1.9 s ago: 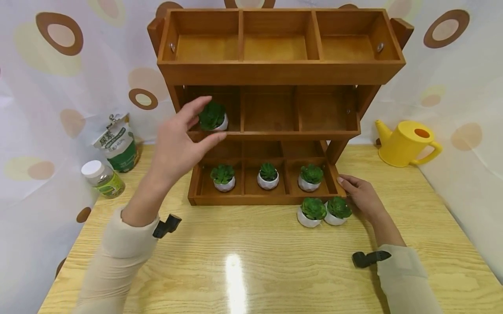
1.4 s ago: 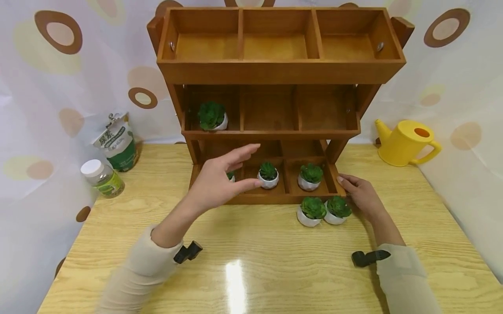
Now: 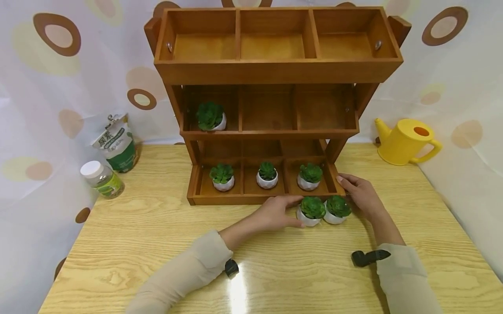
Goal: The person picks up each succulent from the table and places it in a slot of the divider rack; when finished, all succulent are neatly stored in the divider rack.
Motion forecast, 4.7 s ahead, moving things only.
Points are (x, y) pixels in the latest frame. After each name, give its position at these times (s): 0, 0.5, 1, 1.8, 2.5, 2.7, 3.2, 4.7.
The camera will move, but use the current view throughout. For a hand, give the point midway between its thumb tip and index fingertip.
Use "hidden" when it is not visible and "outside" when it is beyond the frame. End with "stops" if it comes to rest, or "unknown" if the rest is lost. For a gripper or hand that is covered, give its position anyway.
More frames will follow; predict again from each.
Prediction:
green succulent in white pot: (311, 211) (312, 212) (315, 215) (311, 216) (298, 193) (293, 182) (284, 156) (275, 109)
left hand: (308, 207) (312, 207) (315, 210) (314, 213) (302, 192) (297, 181) (289, 157) (280, 109)

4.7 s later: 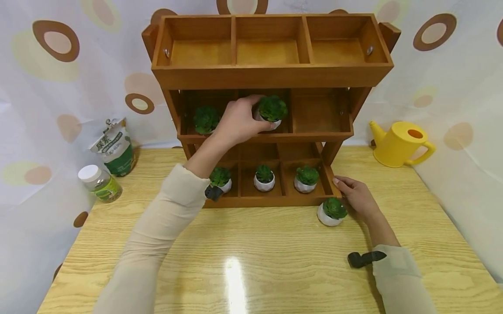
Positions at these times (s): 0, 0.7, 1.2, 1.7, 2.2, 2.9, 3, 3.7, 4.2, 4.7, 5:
left hand: (276, 113) (280, 116) (277, 118) (277, 117) (278, 117) (291, 158) (292, 164) (296, 192) (306, 203) (312, 208) (317, 208)

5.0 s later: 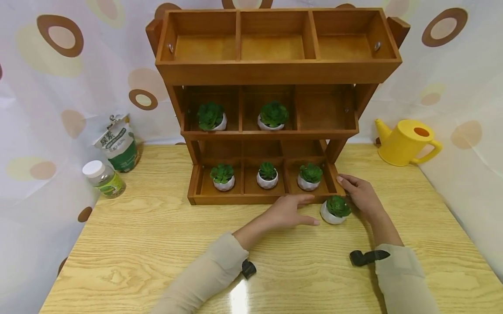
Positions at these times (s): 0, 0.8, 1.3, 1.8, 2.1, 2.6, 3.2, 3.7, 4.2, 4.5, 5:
green succulent in white pot: (336, 209) (336, 209) (342, 213) (341, 214) (338, 215) (333, 202) (321, 161) (322, 133) (327, 117) (331, 112) (335, 110)
left hand: (321, 206) (334, 207) (343, 208) (342, 209) (340, 209) (336, 197) (323, 161) (323, 133) (330, 118) (332, 111) (336, 111)

